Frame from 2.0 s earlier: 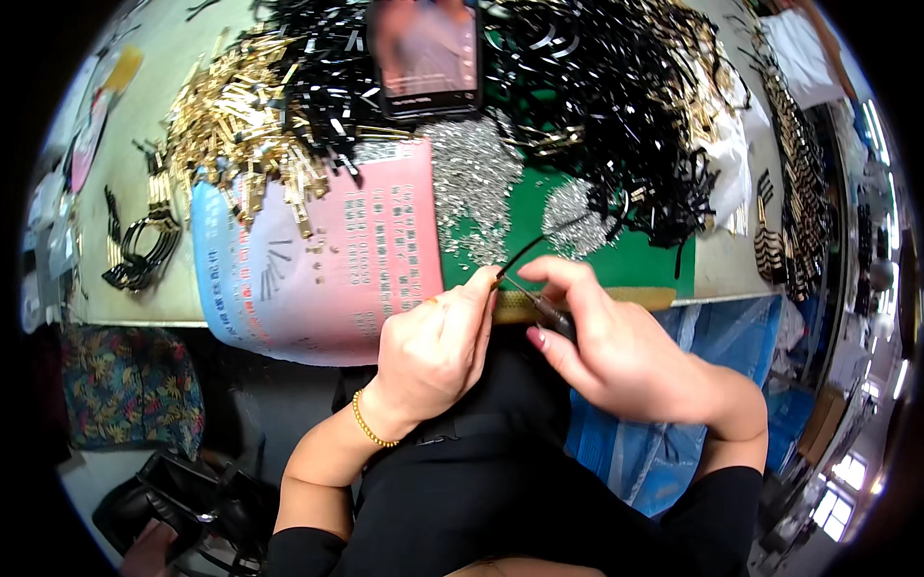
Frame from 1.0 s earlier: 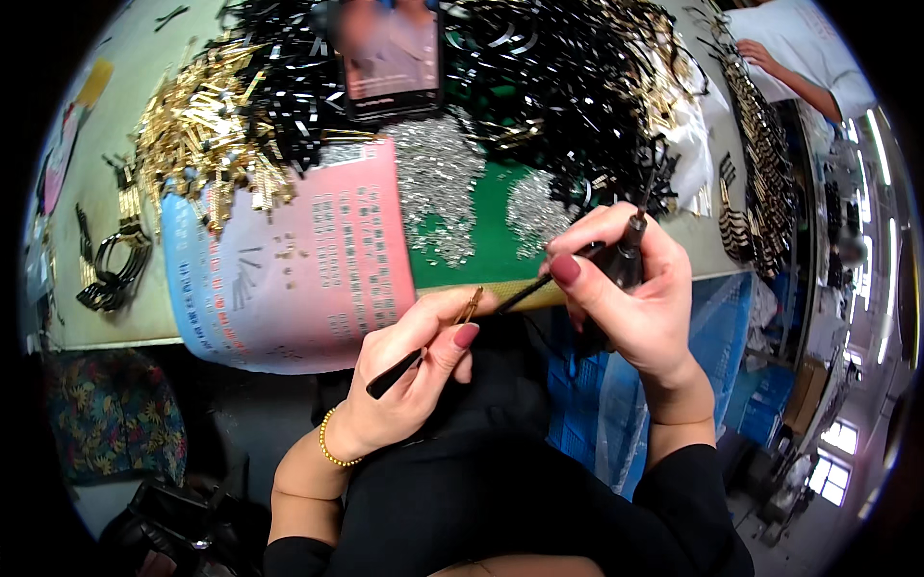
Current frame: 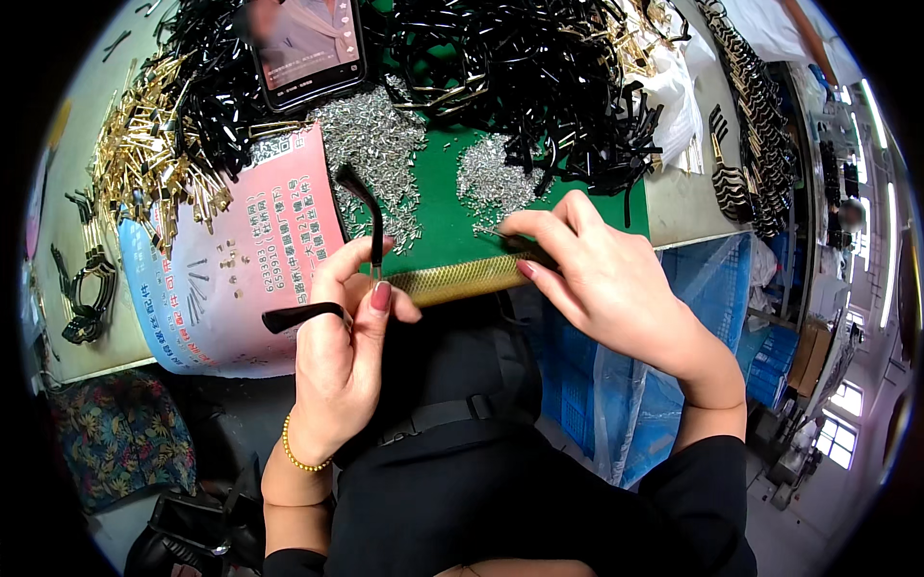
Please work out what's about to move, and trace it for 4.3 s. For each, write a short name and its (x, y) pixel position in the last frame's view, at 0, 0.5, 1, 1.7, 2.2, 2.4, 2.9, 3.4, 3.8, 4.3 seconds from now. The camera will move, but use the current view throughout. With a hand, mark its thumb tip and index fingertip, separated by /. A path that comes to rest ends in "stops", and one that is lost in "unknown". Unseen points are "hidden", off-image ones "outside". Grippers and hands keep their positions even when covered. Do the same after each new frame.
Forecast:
electric screwdriver: (531, 254) (531, 288) (529, 331) (498, 303) (471, 279) (464, 380) hidden hidden hidden (437, 266)
black and gold temple arm: (318, 310) (321, 276) (339, 264) (219, 306) (193, 391) (239, 305) (176, 323) (159, 218) (253, 215) (279, 230)
black and gold temple arm: (377, 231) (382, 219) (394, 215) (216, 201) (163, 332) (249, 201) (157, 232) (167, 172) (265, 196) (286, 205)
black eyeglass frame front: hidden hidden hidden hidden hidden (323, 290) (310, 291) (319, 290) (339, 357) (343, 350)
left hand: (380, 290)/(370, 237) (382, 279)/(395, 250) (394, 280)/(402, 244) (260, 258)/(252, 219) (213, 305)/(211, 255) (265, 246)/(274, 222) (229, 239)/(245, 207) (235, 194)/(236, 162) (300, 244)/(307, 219) (310, 253)/(317, 230)
right hand: (538, 265)/(518, 225) (534, 260)/(493, 223) (464, 294)/(429, 252) (476, 196)/(494, 149) (406, 211)/(421, 221) (354, 352)/(380, 364) (494, 286)/(429, 247) (486, 280)/(420, 238) (475, 278)/(404, 228) (446, 295)/(366, 263)

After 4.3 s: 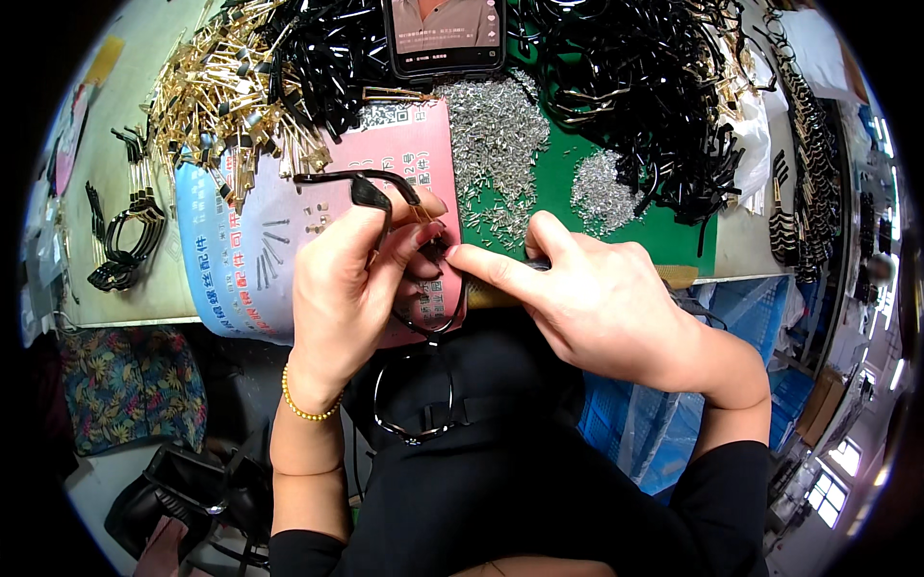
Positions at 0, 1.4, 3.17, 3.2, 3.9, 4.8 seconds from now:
electric screwdriver: (541, 267) (593, 254) hidden hidden hidden hidden
black and gold temple arm: (378, 202) (397, 180) (362, 363) (362, 366) (352, 414) (337, 372)
black and gold temple arm: (390, 177) (405, 163) (264, 75) (263, 62) (284, 50) (292, 44)
black eyeglass frame front: (432, 338) (435, 342) (397, 194) (397, 192) (398, 204) (406, 195)
left hand: (409, 231)/(421, 210) (419, 231)/(424, 221) (416, 325)/(407, 317) (413, 326)/(401, 317) (416, 328)/(407, 322) (393, 309)/(390, 304)
right hand: (543, 295)/(471, 252) (514, 259)/(474, 219) (528, 317)/(453, 275) (529, 317)/(454, 273) (520, 318)/(445, 285) (513, 317)/(450, 279)

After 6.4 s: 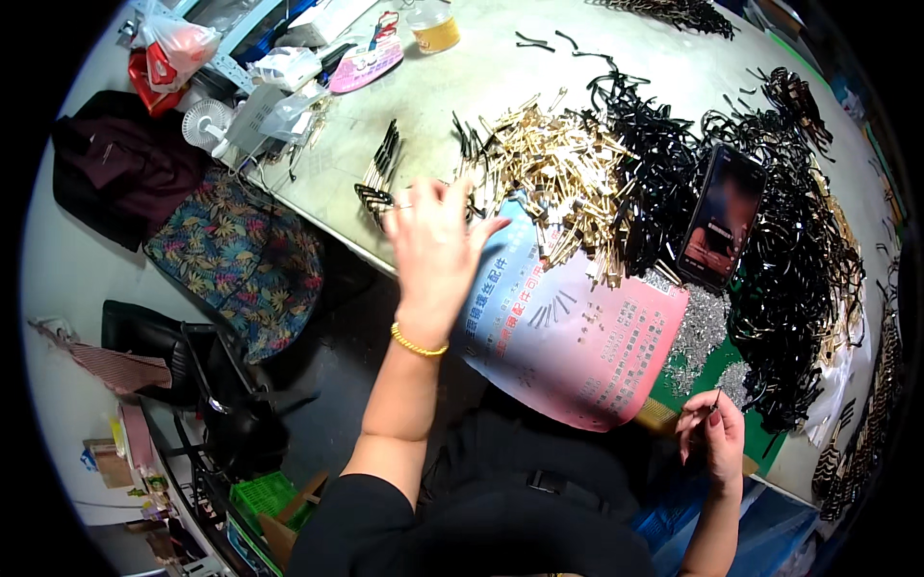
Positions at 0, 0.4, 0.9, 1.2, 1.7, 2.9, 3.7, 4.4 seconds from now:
electric screwdriver: (710, 415) (700, 449) (711, 437) (718, 430) (730, 417) (750, 461) (709, 463) (708, 436)
stack of black and gold eyeglasses: (397, 199) (436, 206) (870, 450) (847, 437) hidden hidden hidden hidden
black and gold temple arm: hidden hidden hidden hidden hidden (734, 436) (668, 438) (626, 373)
left hand: (497, 224)/(463, 190) (421, 225)/(415, 194) (852, 456)/(869, 428) (842, 481)/(846, 443) (719, 516)/(733, 501) (552, 245)/(551, 235) (642, 437)/(666, 431) (618, 393)/(629, 383)
right hand: (714, 411)/(686, 407) (699, 410)/(678, 402) (695, 374)/(671, 374) (687, 405)/(680, 376) (711, 412)/(701, 401) (730, 443)/(733, 442) (677, 453)/(685, 451) (703, 446)/(711, 420)

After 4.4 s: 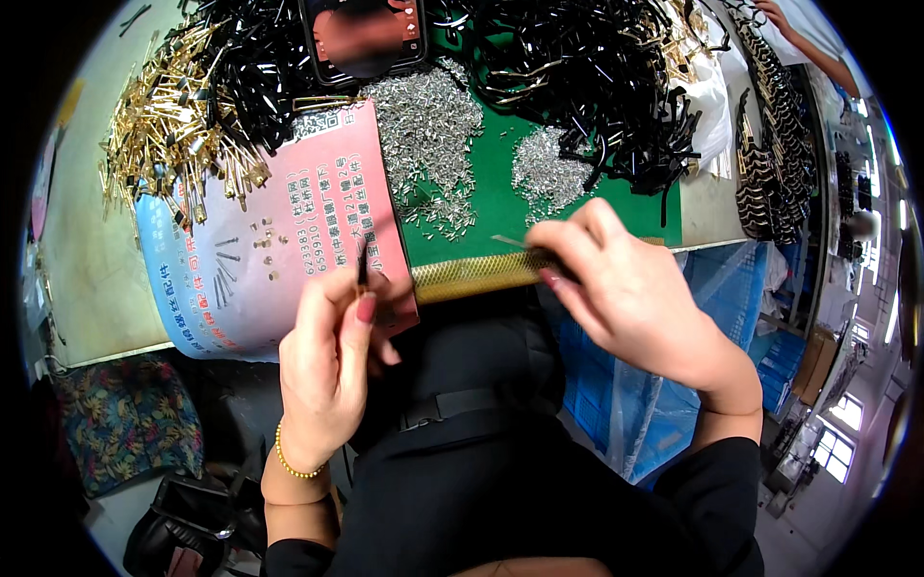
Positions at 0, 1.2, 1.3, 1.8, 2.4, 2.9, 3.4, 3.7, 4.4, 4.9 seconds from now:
electric screwdriver: (549, 263) hidden hidden (499, 287) (540, 334) (537, 287) (530, 226) (606, 276) (568, 292) (602, 301)
black and gold temple arm: (362, 271) (360, 203) (361, 198) (383, 194) (421, 203) (172, 274) (194, 180) (142, 333) (289, 327) (323, 362)
black and gold temple arm: hidden hidden hidden hidden hidden hidden (430, 221) (459, 233) (520, 261) (520, 307)
left hand: (368, 304)/(377, 277) (366, 276)/(378, 246) (367, 272)/(383, 242) (379, 265)/(396, 248) (391, 268)/(386, 229) (169, 231)/(164, 222) (193, 195)/(182, 201) (184, 209)/(182, 164) (411, 274)/(388, 268) (465, 311)/(469, 300)
right hand: (552, 278)/(538, 240) (518, 262)/(462, 220) (517, 263)/(461, 220) (465, 281)/(418, 224) (460, 300)/(440, 242) (299, 120)/(283, 86) (459, 253)/(465, 221) (543, 287)/(552, 268) (523, 258)/(537, 252) (534, 314)/(549, 292)

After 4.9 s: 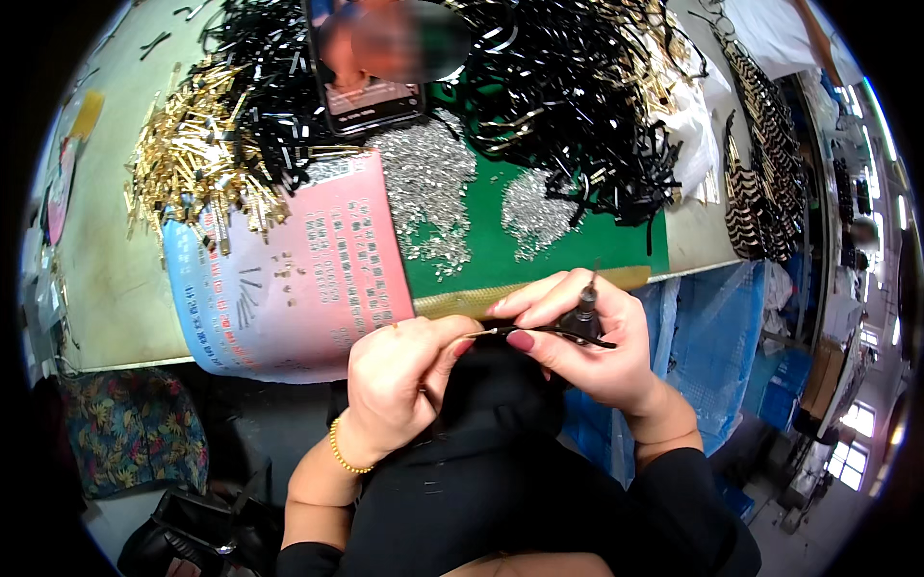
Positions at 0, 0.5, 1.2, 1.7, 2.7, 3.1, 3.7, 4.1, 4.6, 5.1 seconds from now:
electric screwdriver: (579, 325) hidden hidden hidden (532, 347) (502, 309) (670, 89) (646, 46) (749, 90) hidden
black and gold temple arm: (335, 377) (364, 405) (337, 390) (327, 362) (359, 344) (439, 367) (258, 350) (261, 354) (268, 361) (285, 389)
black and gold temple arm: (508, 332) (454, 257) (374, 238) (402, 232) (413, 229) (438, 240) (246, 231) (246, 232) (249, 239) (350, 273)
black eyeglass frame front: hidden hidden hidden hidden hidden hidden hidden hidden outside (390, 249)
left hand: (461, 337)/(464, 326) (418, 299)/(424, 305) (401, 300)/(406, 293) (403, 288)/(417, 272) (413, 291)/(415, 264) (405, 291)/(411, 261) (286, 268)/(294, 237) (288, 268)/(300, 238) (285, 275)/(296, 245) (341, 307)/(346, 301)
right hand: (519, 337)/(531, 318) (566, 300)/(536, 263) (559, 292)/(525, 254) (554, 290)/(521, 257) (467, 307)/(437, 262) (470, 322)/(463, 259) (646, 92)/(668, 97) (614, 36)/(637, 46) outside (446, 209)/(434, 166)

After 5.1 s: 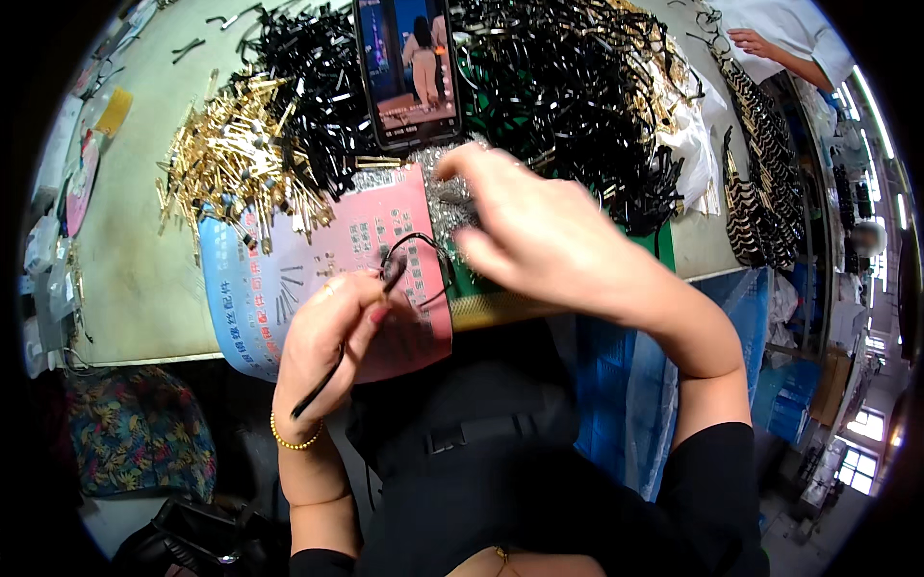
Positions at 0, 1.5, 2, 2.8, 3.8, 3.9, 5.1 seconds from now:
electric screwdriver: hidden hidden hidden (497, 285) (594, 262) (595, 262) (547, 296)
black and gold temple arm: (323, 381) (355, 243) (356, 255) (366, 244) (391, 268) (402, 291) (246, 258)
black and gold temple arm: (391, 274) (362, 216) (376, 249) (373, 219) hidden hidden (320, 121)
black eyeglass frame front: (430, 252) (426, 363) (434, 360) (437, 357) (429, 364) (429, 362) (395, 262)
left hand: (382, 305)/(387, 300) (393, 263)/(394, 246) (393, 270)/(400, 261) (395, 265)/(396, 260) (400, 286)/(410, 263) (400, 284)/(409, 262) (249, 255)/(275, 222)
right hand: (481, 218)/(470, 180) (521, 326)/(456, 291) (515, 319)/(450, 287) (495, 309)/(435, 272) (472, 287)/(446, 254) (473, 288)/(446, 254) (548, 315)/(495, 288)

